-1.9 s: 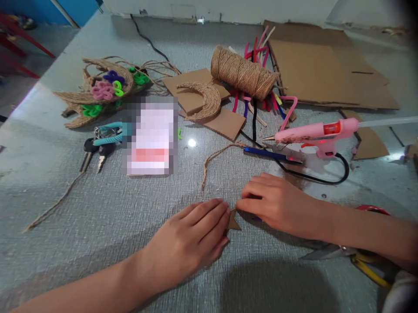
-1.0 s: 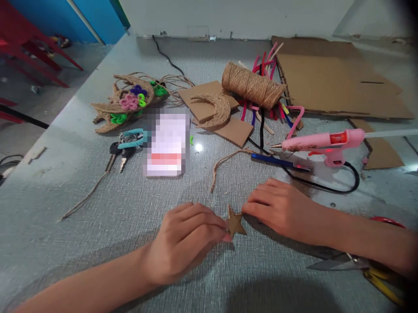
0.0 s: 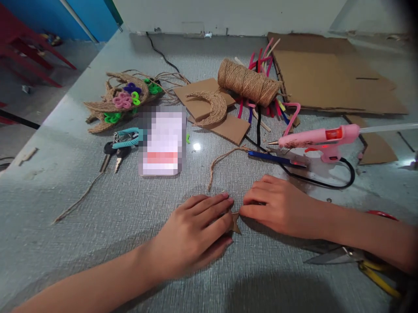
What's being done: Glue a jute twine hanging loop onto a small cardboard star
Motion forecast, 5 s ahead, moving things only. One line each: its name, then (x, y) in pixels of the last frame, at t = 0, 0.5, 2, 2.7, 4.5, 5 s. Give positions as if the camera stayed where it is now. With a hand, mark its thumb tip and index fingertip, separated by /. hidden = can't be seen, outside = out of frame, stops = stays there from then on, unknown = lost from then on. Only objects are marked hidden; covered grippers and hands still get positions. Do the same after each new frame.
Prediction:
small cardboard star: (234, 223) (235, 223) (235, 224) (231, 223) (228, 222) (230, 215)
pink hot glue gun: (324, 139) (324, 139) (324, 139) (324, 139) (324, 139) (348, 98)
left hand: (231, 237)/(237, 218) (230, 234)/(237, 217) (230, 235)/(236, 217) (229, 234)/(235, 213) (219, 232)/(229, 214) (221, 225)/(228, 211)

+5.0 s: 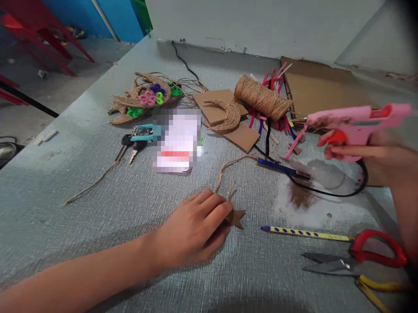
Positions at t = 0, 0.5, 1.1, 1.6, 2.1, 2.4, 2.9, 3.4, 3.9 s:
pink hot glue gun: (356, 124) (333, 158) (296, 211) stops
short jute twine piece: (231, 194) (239, 199) stops
left hand: (228, 226)/(235, 213) (225, 230)/(235, 225) (226, 229)/(236, 223) (226, 229)/(236, 222) (227, 229)/(238, 222) (226, 229)/(237, 222) (226, 229)/(234, 224) stops

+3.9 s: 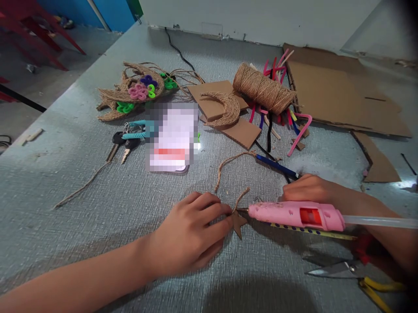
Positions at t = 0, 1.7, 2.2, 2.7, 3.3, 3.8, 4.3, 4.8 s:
small cardboard star: (238, 223) (241, 232) (237, 226) (196, 214) (235, 209) (240, 215) (234, 204) (230, 213)
pink hot glue gun: (299, 216) (370, 132) (324, 142) stops
short jute twine piece: (240, 198) (238, 205) (230, 195) (223, 201) (213, 209) (220, 219) (214, 206) (218, 212)
left hand: (224, 231)/(233, 226) (229, 235)/(236, 234) (228, 225)/(234, 221) (182, 209)/(208, 205) (198, 219)/(210, 185) (200, 273)/(223, 210) (195, 232)/(202, 225) (216, 218)/(217, 210)
right hand: (287, 221)/(309, 217) (330, 152)/(313, 142) (318, 144)/(313, 148) unknown

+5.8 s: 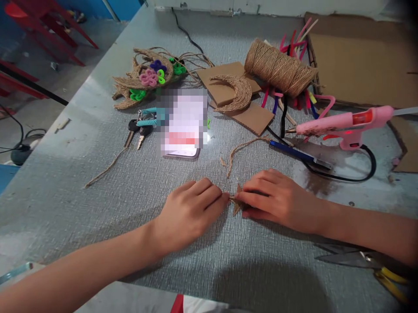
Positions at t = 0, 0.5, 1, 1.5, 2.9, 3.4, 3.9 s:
left hand: (225, 200)/(225, 199) (226, 203)/(223, 204) (225, 204)/(224, 207) (220, 201)/(217, 205) (207, 184)/(211, 179) (223, 201)/(225, 201) (228, 200)/(228, 200)

